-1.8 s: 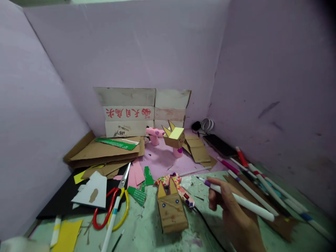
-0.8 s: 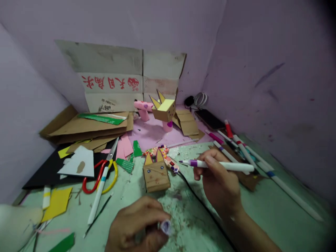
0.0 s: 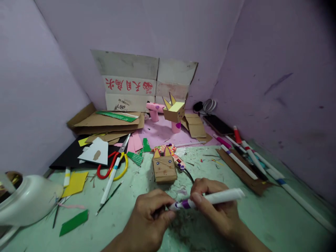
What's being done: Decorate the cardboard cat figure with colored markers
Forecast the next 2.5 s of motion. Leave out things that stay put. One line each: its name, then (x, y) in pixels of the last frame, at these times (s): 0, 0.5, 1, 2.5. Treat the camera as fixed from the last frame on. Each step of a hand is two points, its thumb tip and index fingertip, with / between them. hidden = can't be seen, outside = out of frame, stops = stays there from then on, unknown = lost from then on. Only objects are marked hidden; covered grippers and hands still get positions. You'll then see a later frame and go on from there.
white marker with purple band: (211, 200) (210, 195) (198, 190) (226, 209)
small white marker cap: (173, 206) (169, 202) (167, 198) (166, 202)
left hand: (190, 210)/(196, 213) (185, 203)/(191, 203) (182, 200)/(188, 202) (183, 204)/(187, 205)
right hand: (206, 191)/(210, 205) (204, 187)/(207, 197) (198, 186)/(204, 190) (227, 199)/(226, 213)

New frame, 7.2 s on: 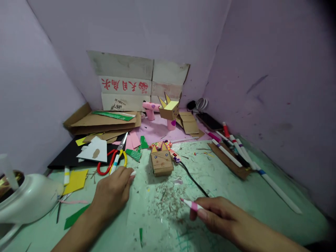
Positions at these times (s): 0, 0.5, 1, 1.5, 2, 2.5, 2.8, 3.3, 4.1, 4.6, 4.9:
white marker with pink band: (206, 211) (205, 203) (200, 225) (202, 229) (202, 229) (202, 230) (201, 228) (201, 228) (218, 193) (216, 154) (205, 168)
small white marker cap: (133, 174) (132, 166) hidden hidden hidden hidden hidden hidden (131, 168) stops
cardboard cat head with blue eyes: (162, 162) (162, 162) (162, 162) (162, 162) (162, 162) (162, 162) (162, 162) (162, 162) (163, 163) (165, 166) (167, 168)
left hand: (146, 172)/(148, 171) (153, 167)/(153, 154) (153, 161)/(154, 155) (154, 161)/(156, 156) (155, 162)/(157, 157) (155, 163)/(157, 157) (155, 162)/(156, 156) (155, 163)/(156, 156) (176, 177)/(166, 148) (178, 173)/(172, 152) (177, 174)/(173, 153)
right hand: (210, 202)/(208, 218) (213, 197)/(207, 193) (218, 227)/(211, 226) (219, 228)/(212, 227) (218, 226)/(211, 228) (220, 225)/(211, 229) (219, 224)/(212, 228) (215, 221)/(212, 227) (235, 192)/(230, 198) (216, 153)/(212, 145) (205, 169)/(200, 165)

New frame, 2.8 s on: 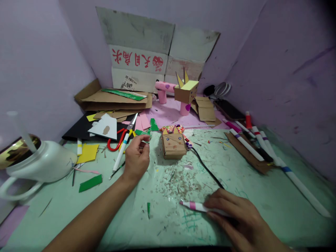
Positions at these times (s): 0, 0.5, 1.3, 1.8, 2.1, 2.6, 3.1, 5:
white marker with pink band: (209, 209) (209, 209) (237, 179) (241, 138) (222, 153) (216, 154) (229, 151) (233, 165)
left hand: (164, 143)/(166, 137) (164, 143)/(167, 137) (186, 159)/(177, 130) (188, 156)/(184, 134) (186, 156)/(186, 134) (186, 157)/(186, 134) (185, 157)/(186, 135) (183, 156)/(184, 136)
right hand: (229, 209)/(222, 211) (225, 206)/(221, 210) (259, 181)/(252, 186) (242, 137)/(237, 127) (222, 154)/(216, 149) (215, 155)/(211, 148) (238, 147)/(226, 152) (230, 158)/(214, 152)

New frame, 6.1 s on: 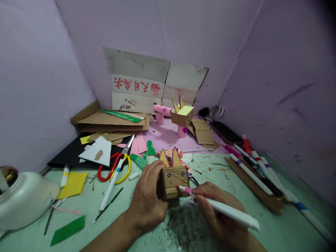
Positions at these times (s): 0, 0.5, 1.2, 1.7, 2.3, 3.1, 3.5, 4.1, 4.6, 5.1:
white marker with pink band: (218, 206) (218, 207) (218, 207) (219, 208) (215, 206) (212, 204) (213, 204) (212, 205) (214, 206) (222, 197)
right hand: (216, 193)/(209, 195) (215, 194)/(208, 198) (215, 195)/(210, 200) (214, 194)/(208, 199) (211, 194)/(204, 192) (210, 193)/(203, 193) (212, 194)/(204, 194) (212, 195)/(204, 196) (211, 193)/(203, 194) (220, 186)/(212, 186)

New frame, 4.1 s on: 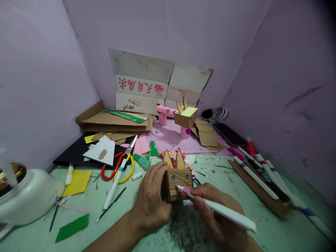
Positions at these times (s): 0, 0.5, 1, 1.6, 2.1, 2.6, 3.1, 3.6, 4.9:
white marker with pink band: (217, 207) (218, 208) (227, 199) (227, 197) (225, 198) (226, 197) (226, 199) (226, 198) (230, 198)
right hand: (216, 197)/(208, 197) (215, 195)/(207, 195) (225, 188)/(216, 188) (226, 188)/(221, 193) (224, 187)/(219, 192) (224, 188)/(220, 194) stops

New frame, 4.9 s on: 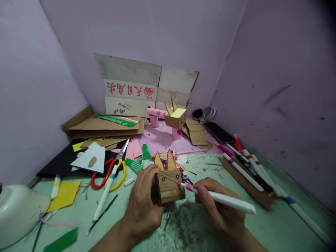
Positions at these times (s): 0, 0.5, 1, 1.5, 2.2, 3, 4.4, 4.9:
white marker with pink band: (218, 197) (206, 206) (217, 201) (230, 200) (196, 212) (216, 207) (212, 204) (211, 203)
right hand: (215, 187)/(211, 194) (204, 196)/(197, 197) (213, 189)/(206, 193) (222, 186)/(215, 180) (200, 191)/(196, 198) (212, 191)/(211, 193) (206, 194)/(203, 200) (207, 193)/(204, 200)

